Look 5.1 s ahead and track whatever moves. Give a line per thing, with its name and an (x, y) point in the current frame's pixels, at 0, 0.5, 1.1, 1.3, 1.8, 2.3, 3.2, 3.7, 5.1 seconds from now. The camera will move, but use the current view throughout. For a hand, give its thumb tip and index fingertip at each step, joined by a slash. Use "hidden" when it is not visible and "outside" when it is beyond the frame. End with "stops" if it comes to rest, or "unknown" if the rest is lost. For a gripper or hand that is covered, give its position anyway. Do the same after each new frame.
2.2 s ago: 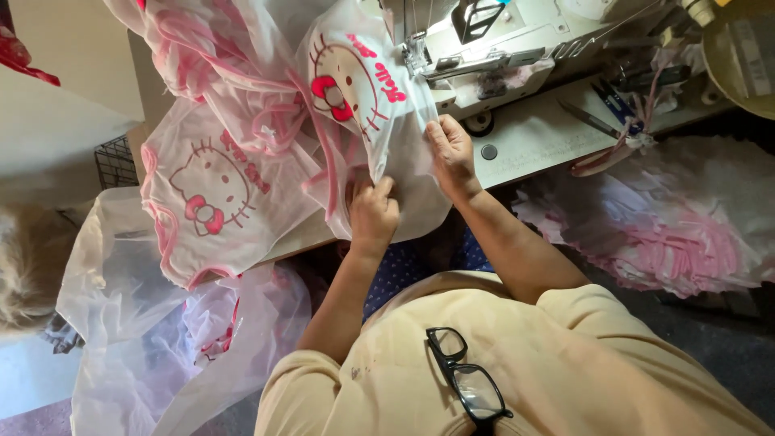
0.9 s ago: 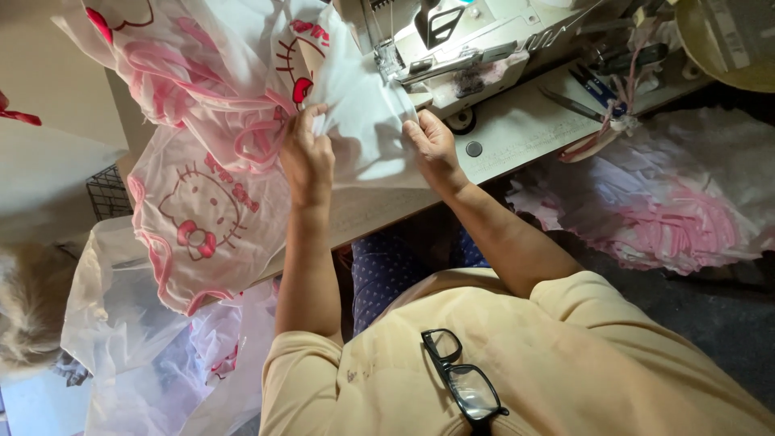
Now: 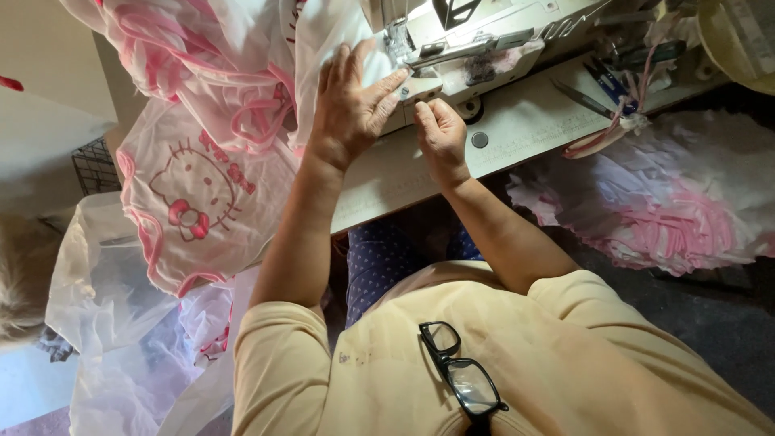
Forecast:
white Hello Kitty top with pink trim: (333, 42) (325, 36) (316, 28) stops
white Hello Kitty top with pink trim: (201, 194) (201, 194) (182, 195) (182, 198) (337, 210) (371, 184) (381, 189) (387, 185) (369, 181)
right hand: (420, 105)/(425, 128) (402, 135)/(407, 150) (252, 191)/(258, 190) (239, 202)/(246, 186) (392, 104)/(398, 105) (414, 106)/(416, 101) (409, 101)/(403, 83) (414, 99)/(405, 112) (418, 126)/(413, 137)

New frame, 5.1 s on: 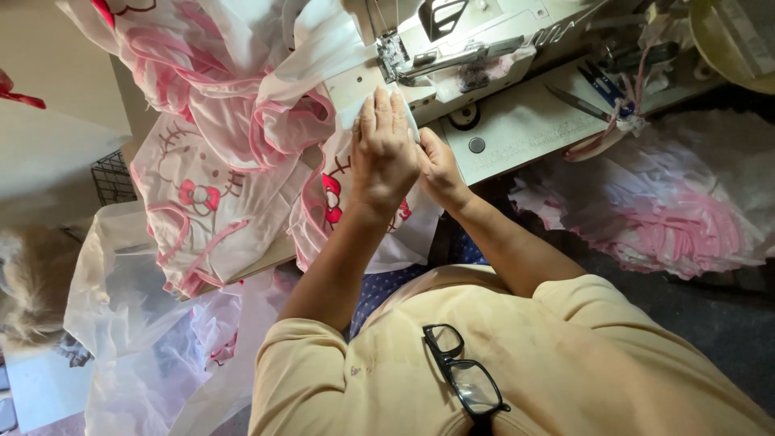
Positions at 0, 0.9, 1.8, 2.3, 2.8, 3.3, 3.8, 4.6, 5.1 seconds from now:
white Hello Kitty top with pink trim: (369, 194) (374, 157) (342, 134) (346, 135) (357, 126) (350, 101) (340, 81) (312, 98) hidden
heap of pink and white garments: (200, 70) (200, 70) (200, 70) (200, 70) (200, 70) (200, 70) (200, 70) (190, 101) (183, 61)
left hand: (403, 124)/(395, 93) (324, 172)/(332, 149) (376, 228)/(365, 225) (370, 209)/(379, 187) (352, 172)/(361, 132) (323, 109)/(332, 80) (418, 135)/(418, 107) (285, 113)/(306, 120) (249, 180)/(258, 179)
right hand: (416, 139)/(411, 150) (413, 124)/(413, 137) (411, 117)/(409, 131) (412, 116)/(411, 130) (416, 116)/(416, 129) (414, 119)/(413, 130) (416, 113)/(419, 135) (417, 146)/(413, 157) (376, 162)/(379, 168)

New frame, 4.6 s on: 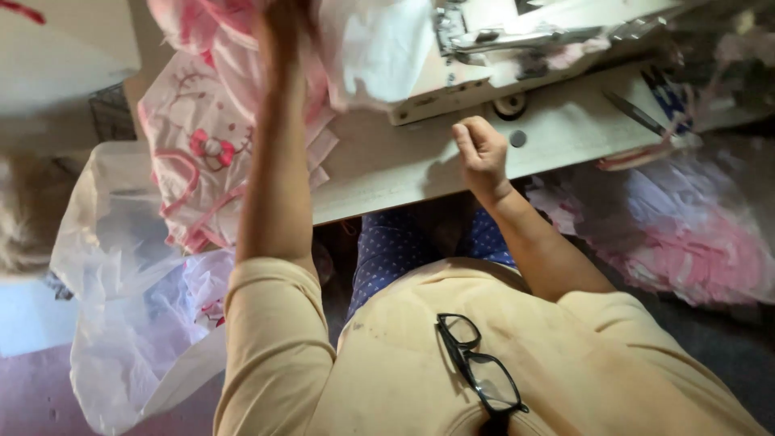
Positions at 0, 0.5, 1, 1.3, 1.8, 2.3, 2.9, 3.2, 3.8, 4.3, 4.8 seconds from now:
white Hello Kitty top with pink trim: (369, 48) hidden hidden hidden outside stops
white Hello Kitty top with pink trim: (212, 151) (212, 151) (218, 140) (203, 118) (383, 229) (413, 165) (419, 170) (402, 161) (414, 165) (428, 164) (427, 162)
heap of pink and white garments: (224, 30) outside stops
left hand: (320, 62)/(341, 74) (271, 131)/(281, 132) (281, 145)/(276, 141) (182, 181)/(188, 172) (291, 212)/(287, 214) (433, 67)/(448, 61) (454, 65)/(459, 68) (465, 101)/(455, 48) (446, 93)/(453, 66) (449, 70)/(469, 61) (451, 59)/(471, 55)
right hand: (460, 122)/(453, 134) (411, 132)/(414, 139) (304, 118)/(291, 107) (257, 82)/(251, 86) (467, 121)/(486, 129) (467, 92)/(476, 86) (462, 98)/(467, 119) (466, 102)/(457, 122) (461, 95)/(460, 100) (480, 89)/(492, 78) (486, 89)/(480, 83)

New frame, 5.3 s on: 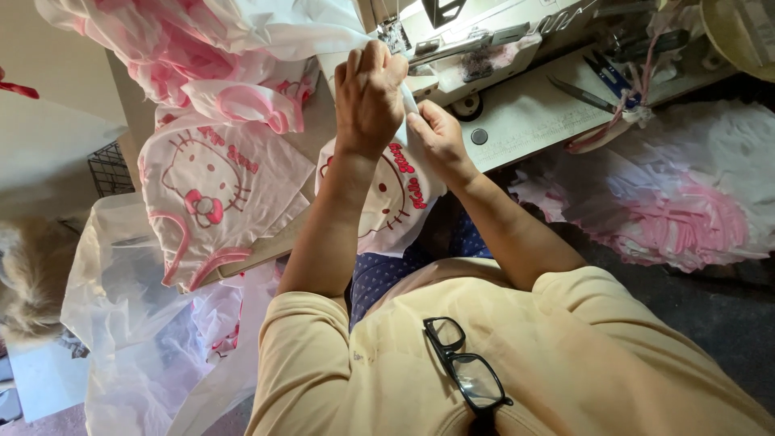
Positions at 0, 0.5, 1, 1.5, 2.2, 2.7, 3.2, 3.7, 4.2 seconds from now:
white Hello Kitty top with pink trim: (387, 176) (375, 172) (385, 162) (388, 166) (377, 142) (377, 119) (384, 116) (379, 109) (358, 80)
left hand: (391, 76)/(395, 80) (411, 104)/(395, 66) (403, 132)/(385, 96) (355, 204)/(357, 178) (332, 145)/(336, 124) (377, 164)/(378, 143) (374, 187)/(380, 171) (359, 144)/(362, 129) (309, 88)/(313, 77)
right hand: (410, 117)/(417, 131) (417, 113)/(412, 127) (426, 108)/(421, 119) (433, 120)/(425, 115) (424, 124)/(420, 136) (420, 111)/(416, 125) (420, 104)/(415, 119) (422, 105)/(421, 118) (416, 110)/(424, 126)

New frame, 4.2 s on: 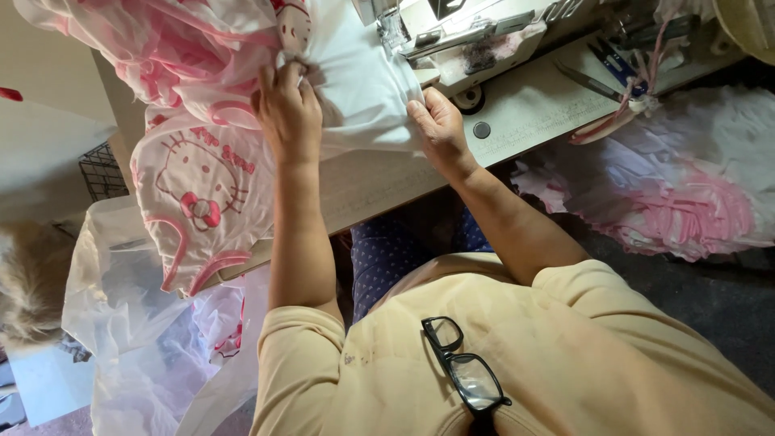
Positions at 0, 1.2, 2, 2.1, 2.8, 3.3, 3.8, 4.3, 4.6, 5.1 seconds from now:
white Hello Kitty top with pink trim: (351, 73) (301, 84) (310, 42) stops
white Hello Kitty top with pink trim: (208, 191) (208, 191) (190, 202) (185, 194) (357, 182) (376, 173) (363, 177) (376, 169) (387, 156) (372, 161)
left hand: (300, 82)/(303, 71) (304, 99)/(295, 103) (241, 211)/(230, 197) (200, 246)/(198, 235) (302, 111)/(306, 73) (369, 88)/(392, 75) (401, 98)/(393, 67) (410, 98)/(388, 64) (355, 193)/(356, 171) (320, 211)/(322, 188)
right hand: (411, 103)/(420, 119) (418, 119)/(420, 132) (257, 171)/(246, 167) (251, 178)/(251, 176) (387, 84)/(377, 77) (418, 94)/(412, 100) (411, 114)/(403, 123) (418, 95)/(407, 107) (425, 109)/(416, 106) (431, 110)/(418, 114)

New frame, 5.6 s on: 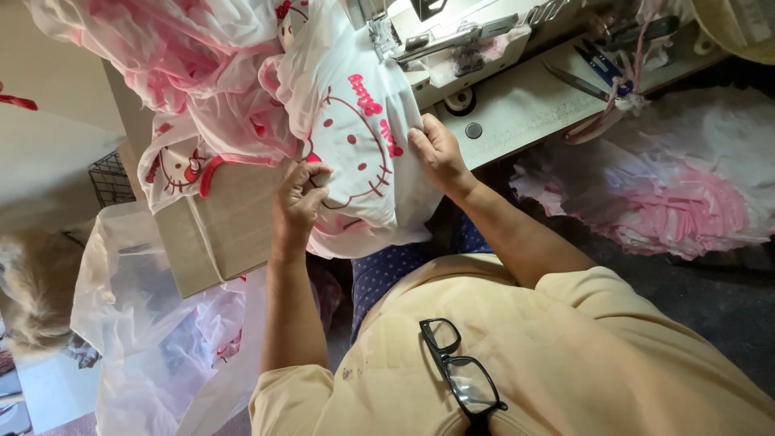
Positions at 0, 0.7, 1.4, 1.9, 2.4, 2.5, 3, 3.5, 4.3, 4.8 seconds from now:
white Hello Kitty top with pink trim: (363, 145) (357, 108) (352, 119) (356, 115) (351, 118) (352, 119) (344, 115) (335, 88) (325, 90) (259, 104)
heap of pink and white garments: (176, 61) (176, 61) (176, 61) (176, 61) (176, 61) (176, 61) (176, 61) (176, 61) (176, 61) (177, 116)
white Hello Kitty top with red trim: (176, 166) (176, 166) (176, 166) (176, 166) (176, 166) (176, 166) (176, 166) (176, 166) (176, 166) (167, 190)
left hand: (326, 191)/(330, 173) (336, 133)/(331, 117) (367, 196)/(377, 180) (334, 209)/(356, 187) (320, 226)/(342, 213) (315, 224)/(340, 210) (330, 211)/(342, 195) (398, 123)/(399, 93) (298, 78)/(293, 53) (231, 139)/(229, 107)
right hand: (415, 128)/(412, 137) (410, 102)/(405, 115) (407, 100)/(406, 113) (410, 101)/(410, 114) (425, 126)/(426, 112) (428, 123)/(433, 109) (412, 118)/(409, 130) (405, 101)/(406, 114) (408, 135)/(411, 148) (288, 156)/(288, 156)

